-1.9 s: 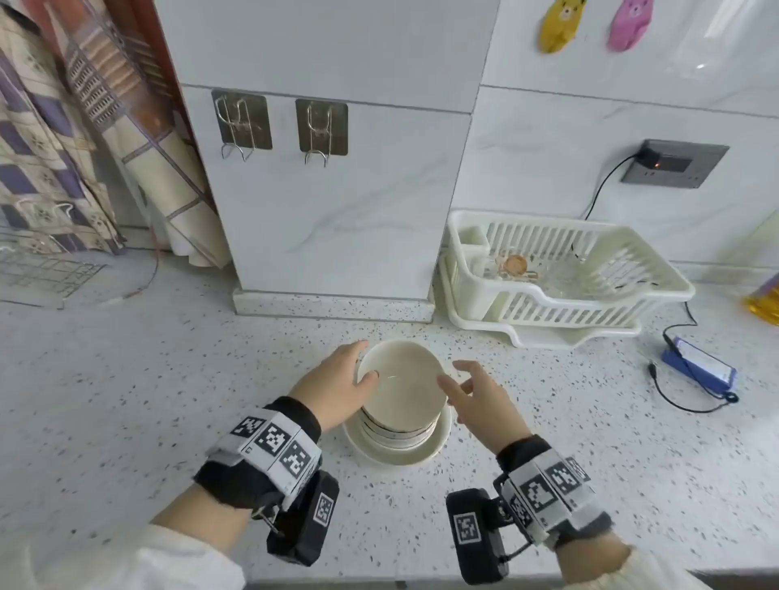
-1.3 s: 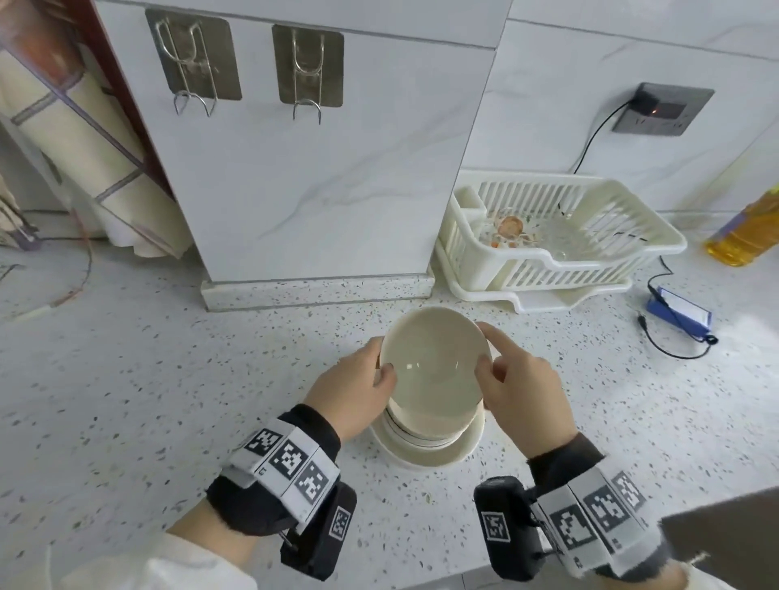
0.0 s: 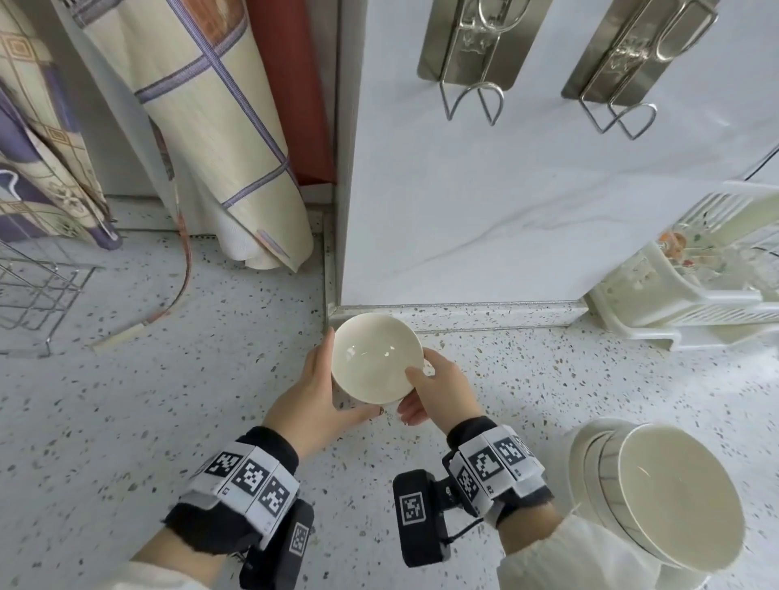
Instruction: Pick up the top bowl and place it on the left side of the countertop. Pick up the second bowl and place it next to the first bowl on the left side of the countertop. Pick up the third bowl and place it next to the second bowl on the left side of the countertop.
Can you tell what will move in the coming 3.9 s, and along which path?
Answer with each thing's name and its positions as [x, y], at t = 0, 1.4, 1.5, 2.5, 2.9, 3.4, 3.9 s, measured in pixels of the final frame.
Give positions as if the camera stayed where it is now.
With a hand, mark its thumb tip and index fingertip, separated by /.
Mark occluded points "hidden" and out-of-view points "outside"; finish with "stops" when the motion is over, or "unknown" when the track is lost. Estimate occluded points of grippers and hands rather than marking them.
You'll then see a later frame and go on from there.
cream bowl with grid pattern: [376, 358] [392, 396] stops
cream bowl with grid pattern: [676, 496] [656, 483] [665, 484] [378, 345] [379, 348] [384, 349] [377, 351]
small white bowl: [599, 487] [599, 487] [599, 487] [599, 487] [599, 487] [599, 487] [618, 472]
left hand: [384, 407]/[335, 318] [647, 506]/[628, 450] [652, 504]/[629, 449] [341, 346]/[348, 335] [341, 350]/[350, 343] [384, 369]/[366, 325] [613, 468]/[594, 429]
right hand: [412, 369]/[407, 345] [747, 482]/[714, 448] [762, 481]/[728, 445] [425, 344]/[418, 334] [424, 345]/[421, 337] [490, 376]/[475, 372] [699, 481]/[693, 455]

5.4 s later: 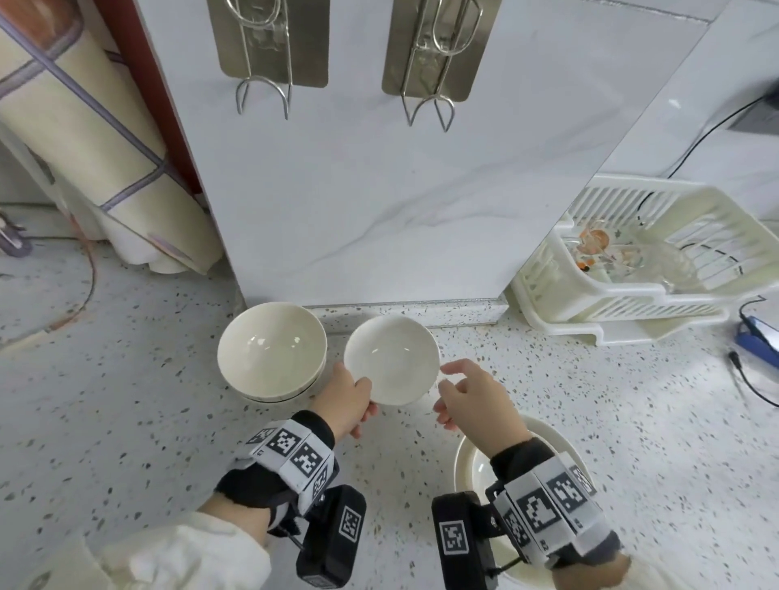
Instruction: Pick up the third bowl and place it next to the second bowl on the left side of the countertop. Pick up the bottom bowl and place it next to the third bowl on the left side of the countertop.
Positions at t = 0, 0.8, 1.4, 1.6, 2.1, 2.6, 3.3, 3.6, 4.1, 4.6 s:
small white bowl: [392, 359] [392, 348] [408, 385] stops
small white bowl: [489, 477] [489, 477] [493, 469] [496, 472] [452, 376] [393, 337] stops
large white bowl: [517, 480] [517, 480] [517, 480] [517, 480] [517, 480] [517, 480] [517, 480] [517, 480] [519, 489] [515, 392]
left hand: [363, 383]/[353, 364] [372, 371]/[355, 352] [481, 478]/[471, 435] [487, 483]/[475, 436] [431, 402]/[416, 370] [371, 351]/[366, 327] [377, 368]/[369, 337] [390, 440]/[408, 434] [458, 498]/[462, 484] [485, 420]/[464, 386]
right hand: [445, 379]/[440, 364] [479, 403]/[464, 387] [562, 474]/[550, 444] [573, 477]/[555, 451] [519, 389]/[504, 371] [446, 347]/[435, 327] [440, 351]/[434, 350] [535, 401]/[517, 399] [582, 511]/[558, 488] [569, 415]/[547, 405]

